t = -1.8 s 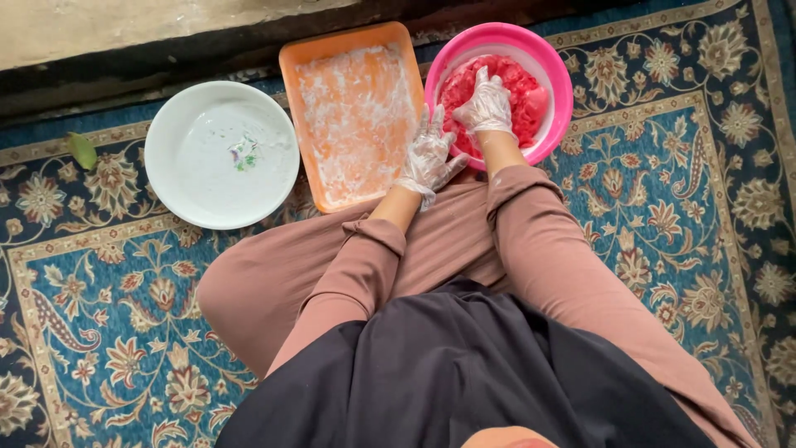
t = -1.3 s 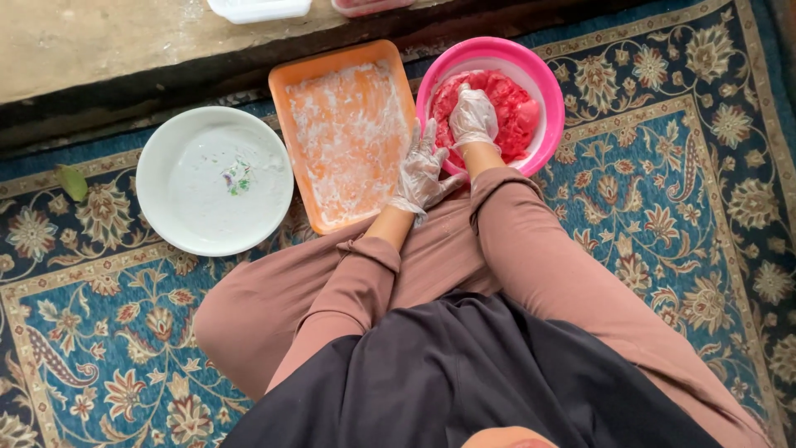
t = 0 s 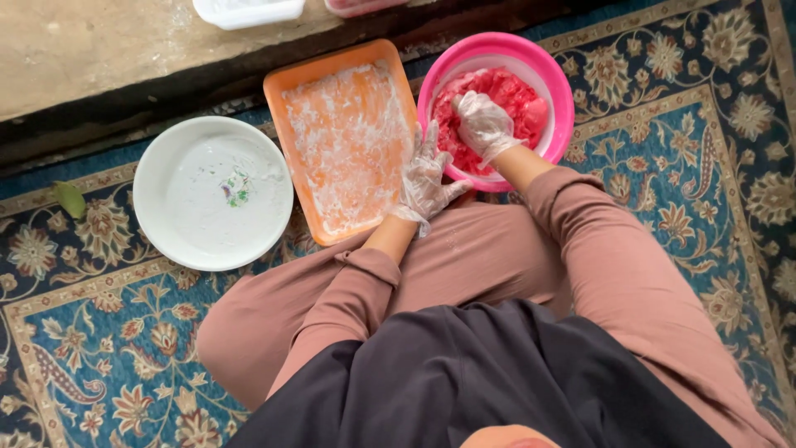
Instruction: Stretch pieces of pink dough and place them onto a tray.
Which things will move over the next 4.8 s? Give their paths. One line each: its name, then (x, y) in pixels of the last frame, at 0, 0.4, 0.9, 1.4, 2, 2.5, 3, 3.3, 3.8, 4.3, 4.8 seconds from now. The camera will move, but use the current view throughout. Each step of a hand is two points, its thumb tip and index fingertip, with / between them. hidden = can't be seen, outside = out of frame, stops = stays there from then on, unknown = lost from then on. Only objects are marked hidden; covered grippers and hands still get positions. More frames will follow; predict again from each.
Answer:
small lump of pink dough: hidden hidden (454, 141) (403, 157) (360, 165) (378, 170) (340, 158) (385, 163) (404, 126) (369, 138) (353, 177)
left hand: (470, 184)/(448, 163) (471, 186)/(449, 162) (471, 187)/(449, 161) (415, 175)/(389, 126) (364, 165)/(359, 146) (374, 170)/(373, 162) (335, 154)/(337, 139) (387, 168)/(385, 154) (406, 219)/(402, 211) (414, 203)/(405, 212) (401, 208)/(393, 219)
right hand: (454, 101)/(466, 103) (471, 118)/(454, 108) (464, 157)/(451, 140) (415, 167)/(406, 149) (401, 149)/(401, 105) (384, 164)/(384, 150) (382, 145)/(376, 146) (382, 169)/(378, 151) (398, 128)/(395, 131) (370, 138)/(369, 147) (355, 180)/(349, 169)

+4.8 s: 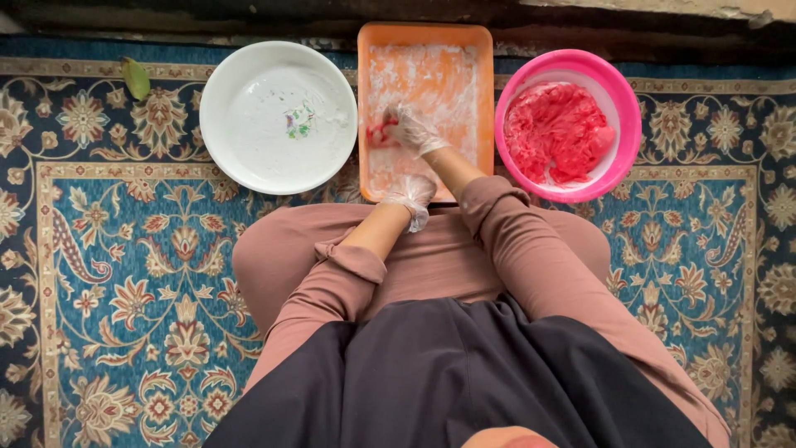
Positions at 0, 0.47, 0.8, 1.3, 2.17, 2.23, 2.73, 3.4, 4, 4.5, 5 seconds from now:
small lump of pink dough: (381, 131) (374, 121) (382, 157) (390, 157) (424, 103) (427, 100) (426, 111) stops
left hand: (430, 175)/(416, 184) (435, 174)/(423, 183) (429, 179)/(424, 186) (425, 181)/(424, 185) (426, 103)/(432, 108) (427, 102)/(433, 106) (418, 118)/(420, 83) (422, 106)/(432, 90) (402, 96)/(396, 71) (447, 128)/(429, 91) (420, 105)/(426, 119)
right hand: (382, 135)/(379, 121) (373, 123)/(369, 114) (373, 159)/(376, 153) (388, 154)/(384, 144) (417, 100)/(423, 100) (419, 102)/(425, 104) (440, 124)/(447, 57) (419, 114)/(429, 106) (417, 147)/(418, 80) (430, 99)/(443, 95) (414, 129)/(423, 89)

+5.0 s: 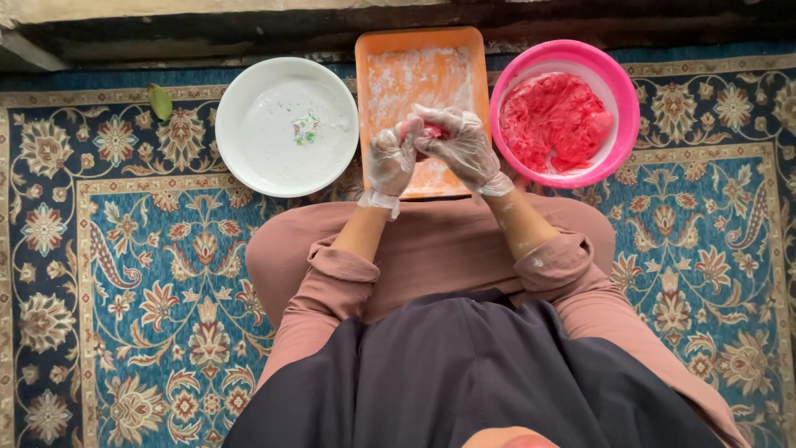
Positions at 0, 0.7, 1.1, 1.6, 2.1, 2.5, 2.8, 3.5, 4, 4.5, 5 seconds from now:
left hand: (420, 122)/(427, 135) (432, 123)/(427, 115) (414, 116)/(423, 123) (435, 128)/(435, 117) (414, 120)/(425, 135) (448, 132)/(433, 102) (421, 118)/(418, 103) (420, 119)/(412, 104) (437, 128)/(438, 120) (415, 119)/(425, 121) (424, 122)/(428, 122)
right hand: (415, 144)/(421, 108) (438, 114)/(433, 120) (424, 126)/(426, 104) (442, 112)/(433, 100) (408, 149)/(411, 109) (431, 117)/(430, 122) (446, 106)/(436, 100) (414, 144)/(417, 102) (421, 131)/(422, 121) (411, 152)/(419, 100) (415, 130)/(426, 135)

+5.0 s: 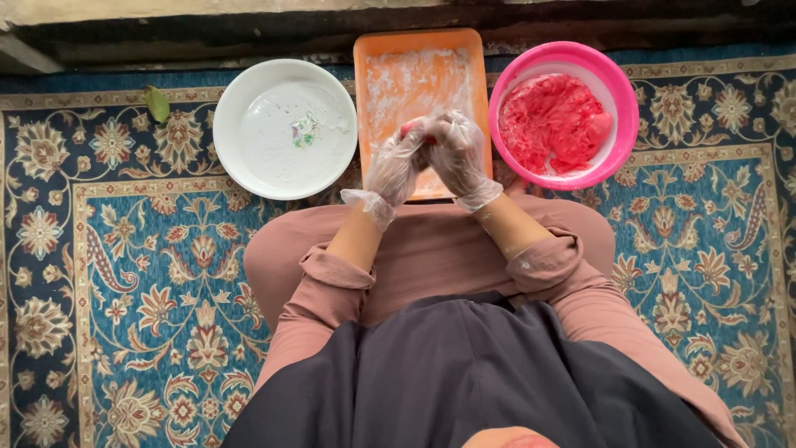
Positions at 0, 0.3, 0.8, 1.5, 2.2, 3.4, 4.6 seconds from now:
left hand: (421, 123)/(425, 123) (406, 118)/(400, 97) (420, 154)/(427, 98) (436, 129)/(426, 102) (420, 121)/(426, 130) (415, 129)/(417, 119) (412, 120)/(412, 117)
right hand: (412, 132)/(423, 137) (435, 124)/(427, 98) (420, 137)/(415, 117) (427, 115)/(419, 107) (431, 119)/(429, 118) (443, 117)/(437, 108) (424, 136)/(427, 123)

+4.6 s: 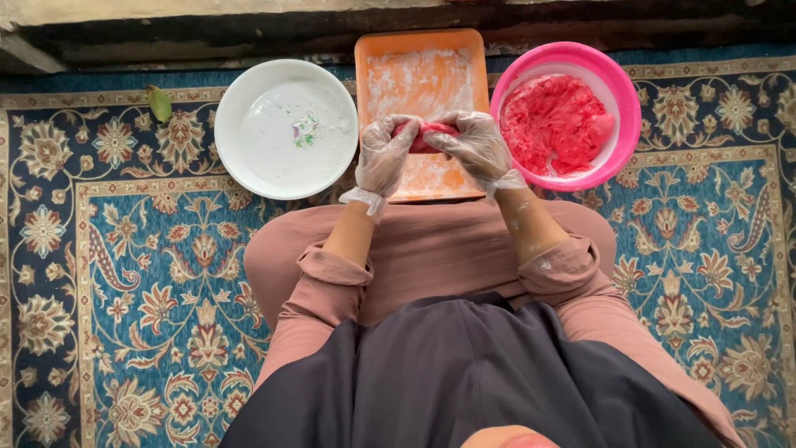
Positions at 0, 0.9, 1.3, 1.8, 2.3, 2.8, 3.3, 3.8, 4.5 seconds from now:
small lump of pink dough: (424, 134) (423, 106) (418, 116) (438, 134) (431, 121) (430, 122) (411, 109) (423, 123) (431, 131)
left hand: (415, 123)/(415, 120) (429, 125)/(426, 114) (424, 130)/(410, 94) (436, 126)/(437, 115) (428, 128)/(424, 105) (391, 106)/(408, 115) (438, 129)/(410, 90) (428, 124)/(430, 113) (419, 123)/(429, 116)
right hand: (427, 138)/(430, 125) (459, 99)/(437, 88) (439, 132)/(454, 74) (440, 111)/(440, 108) (434, 128)/(445, 91) (449, 106)/(448, 103) (455, 115)/(416, 98) (418, 142)/(430, 96) (464, 110)/(451, 117)

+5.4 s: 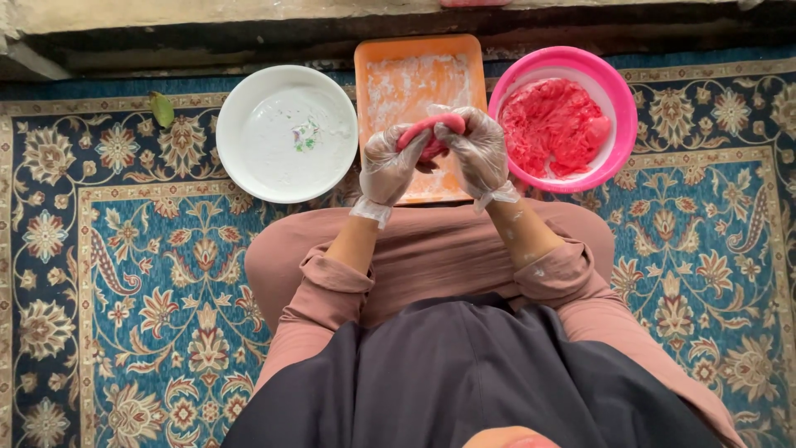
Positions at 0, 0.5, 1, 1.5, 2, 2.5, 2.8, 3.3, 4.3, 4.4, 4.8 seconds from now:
small lump of pink dough: (430, 132) (433, 140) (428, 125) (427, 118) (399, 116) (436, 136) (432, 126) (424, 120) (420, 97) (408, 101) (417, 120)
left hand: (432, 135)/(430, 132) (418, 122)/(429, 134) (434, 138)/(421, 119) (399, 110)/(405, 115) (414, 122)/(395, 90) (444, 138)/(427, 92) (416, 126)/(426, 119) (423, 118)/(414, 124) (431, 123)/(415, 78) (434, 127)/(404, 79) (414, 120)/(411, 93)
right hand: (436, 125)/(446, 129) (445, 111)/(445, 122) (422, 137)/(433, 114) (453, 112)/(445, 97) (419, 131)/(415, 105) (428, 133)/(447, 93) (455, 115)/(466, 75) (407, 143)/(430, 93) (425, 152)/(443, 77) (424, 153)/(428, 89) (405, 156)/(439, 71)

